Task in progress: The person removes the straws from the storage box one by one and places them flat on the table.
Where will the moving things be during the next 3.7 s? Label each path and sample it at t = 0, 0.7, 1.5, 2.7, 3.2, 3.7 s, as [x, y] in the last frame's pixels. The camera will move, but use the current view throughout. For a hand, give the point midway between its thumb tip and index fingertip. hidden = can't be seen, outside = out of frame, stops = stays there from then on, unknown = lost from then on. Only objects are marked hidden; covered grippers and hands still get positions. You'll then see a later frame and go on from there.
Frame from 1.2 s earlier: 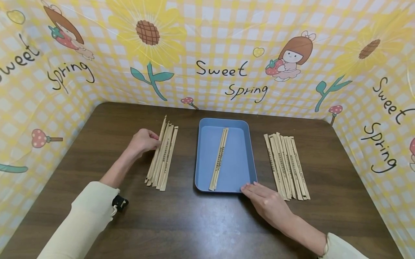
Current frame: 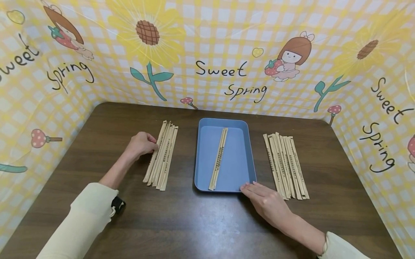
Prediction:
left hand: [151, 146] [168, 136] [200, 144] [211, 156] stops

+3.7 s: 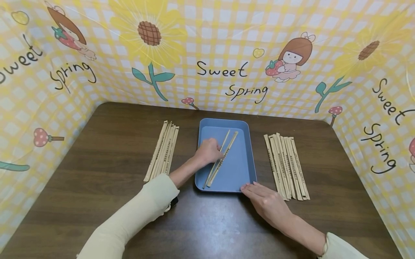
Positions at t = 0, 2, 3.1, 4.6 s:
paper-wrapped straw: [217, 158] [162, 152] hidden [153, 150]
left hand: [212, 155] [159, 146] [183, 143] [214, 161]

